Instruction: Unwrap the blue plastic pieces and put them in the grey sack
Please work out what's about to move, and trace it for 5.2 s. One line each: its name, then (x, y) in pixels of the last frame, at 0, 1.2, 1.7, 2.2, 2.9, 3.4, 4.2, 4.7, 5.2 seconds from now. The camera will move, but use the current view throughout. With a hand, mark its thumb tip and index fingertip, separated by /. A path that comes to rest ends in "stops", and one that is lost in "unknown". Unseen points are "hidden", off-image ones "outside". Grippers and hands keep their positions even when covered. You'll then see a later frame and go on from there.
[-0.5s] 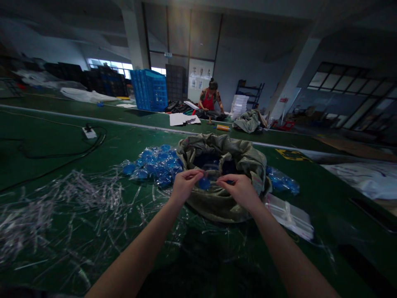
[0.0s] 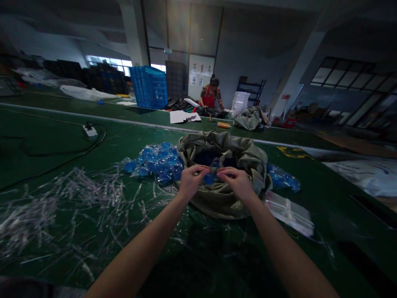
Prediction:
blue plastic disc in clear bag: (210, 178) (214, 196) (214, 196) (211, 197) (211, 196) (211, 198) (215, 196) (209, 192) (209, 191)
left hand: (209, 169)/(210, 170) (219, 185)/(222, 179) (222, 184)/(222, 185) (220, 183)/(217, 184) (221, 183)/(221, 182) (213, 170)/(212, 171) (206, 188)/(205, 187) (202, 178)/(202, 180) (203, 182)/(201, 181)
right hand: (218, 174)/(217, 175) (222, 181)/(218, 181) (222, 183)/(217, 181) (221, 184)/(216, 186) (222, 185)/(217, 184) (223, 185)/(219, 185) (224, 181)/(221, 180) (216, 179)/(218, 175) (215, 182)/(215, 181)

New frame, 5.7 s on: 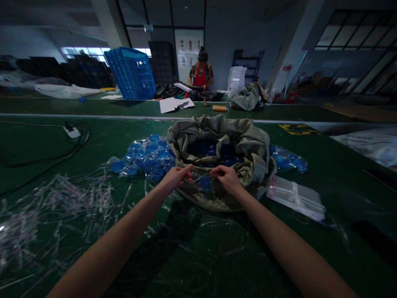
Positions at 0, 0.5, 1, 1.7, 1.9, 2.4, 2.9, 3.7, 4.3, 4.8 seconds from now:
blue plastic disc in clear bag: (204, 182) (205, 186) (206, 186) (206, 186) (205, 186) (200, 197) (115, 164) (119, 179) stops
blue plastic disc: hidden hidden hidden hidden hidden hidden hidden hidden (220, 163) (222, 191)
left hand: (193, 167)/(192, 177) (199, 177)/(196, 184) (199, 183)/(196, 188) (201, 185)/(200, 183) (200, 184)/(199, 184) (194, 198)/(194, 197) (125, 176)/(125, 176) (208, 165)/(209, 167) (221, 168)/(219, 159) (223, 196)/(223, 184)
right hand: (214, 175)/(211, 174) (218, 170)/(219, 171) (214, 182)/(218, 172) (212, 185)/(211, 175) (211, 187)/(209, 175) (207, 202)/(208, 195) (241, 184)/(238, 183) (272, 190)/(271, 189) (285, 193)/(280, 197) (279, 189)/(286, 193)

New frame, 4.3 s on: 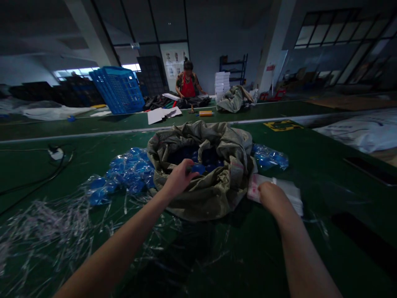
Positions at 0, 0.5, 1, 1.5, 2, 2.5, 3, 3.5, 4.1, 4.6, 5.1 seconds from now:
blue plastic disc: (197, 169) (201, 197) (201, 198) (199, 199) (199, 199) (199, 199) (199, 199) (199, 199) (182, 181) (166, 174) (168, 174)
small clear plastic bag: hidden hidden (256, 190) (244, 193) (198, 175) (166, 173) (170, 173) (162, 169) (163, 172) (159, 173) (156, 169)
left hand: (197, 174)/(194, 166) (200, 203)/(200, 190) (208, 203)/(207, 194) (246, 206)/(241, 188) (190, 178)/(190, 179) (169, 176)/(172, 175) (166, 175)/(165, 181) (152, 172)/(150, 179) (151, 170)/(149, 173) (157, 172)/(156, 177) (161, 173)/(161, 177)
right hand: (262, 193)/(259, 197) (256, 189)/(262, 192) (265, 191)/(258, 190) (248, 188)/(247, 182) (205, 162)/(213, 165) (173, 173)/(173, 176) (177, 171)/(176, 171) (175, 174)/(174, 169) (179, 187)/(175, 174) (165, 178)/(171, 170) (166, 179)/(171, 170)

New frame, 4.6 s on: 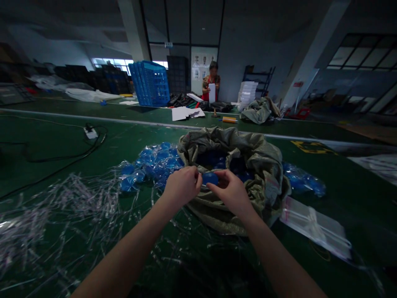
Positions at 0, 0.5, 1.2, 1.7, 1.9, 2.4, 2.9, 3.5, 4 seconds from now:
blue plastic disc: (210, 179) (210, 179) (215, 167) (210, 171) (211, 172) (208, 161) (212, 166) (209, 173) (209, 176)
small clear plastic bag: (201, 175) (199, 171) (208, 163) (206, 169) (207, 171) (209, 161) (212, 166) (210, 173) (209, 177)
left hand: (201, 175)/(196, 179) (205, 177)/(202, 180) (204, 170)/(199, 174) (198, 167)/(199, 159) (201, 169)/(203, 163) (203, 163)/(204, 164) (207, 167)/(205, 163) (204, 166)/(204, 165) (202, 165)/(203, 168)
right hand: (209, 183)/(213, 175) (209, 184)/(213, 175) (216, 175)/(226, 161) (214, 179)/(228, 154) (213, 180)/(231, 153) (231, 166)/(235, 164) (225, 167)/(225, 170) (220, 172)/(220, 173) (219, 174)/(220, 175)

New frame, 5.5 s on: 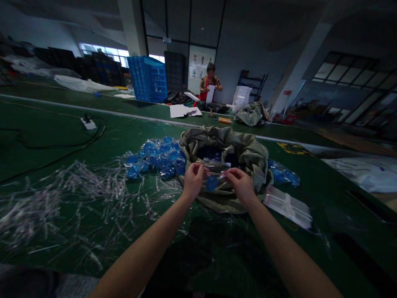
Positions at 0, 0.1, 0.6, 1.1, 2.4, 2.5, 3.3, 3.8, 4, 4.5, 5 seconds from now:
blue plastic disc: (212, 184) (211, 187) (217, 194) (218, 197) (216, 193) (217, 193) (215, 189) stops
small clear plastic bag: (213, 177) (212, 180) (218, 190) (219, 194) (216, 189) stops
left hand: (204, 165)/(204, 168) (204, 167)/(203, 169) (221, 180)/(223, 177) (226, 182)/(223, 182) (188, 174)/(190, 176) (198, 179)/(199, 179) (206, 173)/(203, 180) (208, 178)/(205, 183) (208, 182)/(206, 187) (209, 189)/(205, 193) (207, 190)/(201, 195)
right hand: (225, 172)/(224, 173) (225, 174)/(224, 174) (223, 181)/(221, 179) (227, 184)/(222, 182) (228, 179)/(227, 180) (228, 179)/(228, 179) (224, 183)/(222, 182) (228, 183)/(226, 179) (226, 180)/(226, 181) (222, 193)/(224, 182) (220, 193)/(221, 185)

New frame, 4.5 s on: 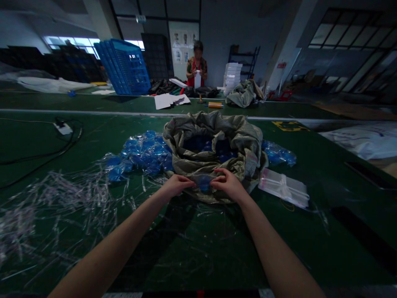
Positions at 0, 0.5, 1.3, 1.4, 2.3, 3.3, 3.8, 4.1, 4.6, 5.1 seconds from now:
blue plastic disc: (204, 183) (204, 183) (194, 184) (184, 171) hidden hidden hidden hidden hidden hidden
small clear plastic bag: (204, 183) (204, 183) (194, 182) (184, 170) hidden hidden hidden hidden hidden hidden
small clear plastic bag: hidden hidden hidden hidden (280, 183) (258, 164) (209, 155) (196, 146) stops
left hand: (196, 182)/(195, 186) (196, 183)/(191, 189) (190, 184)/(189, 177) (181, 168)/(179, 164) (198, 149)/(200, 148) (218, 178)/(219, 165) (201, 164)/(198, 165) (188, 155)/(189, 156) (187, 156)/(190, 155) (198, 158)/(193, 156)
right hand: (212, 184)/(214, 172) (210, 184)/(211, 175) (204, 185)/(208, 181) (213, 176)/(213, 173) (281, 193)/(275, 191) (265, 165)/(263, 169) (225, 151)/(231, 152) (208, 145)/(212, 149) (206, 145)/(208, 145) (205, 148)/(207, 145)

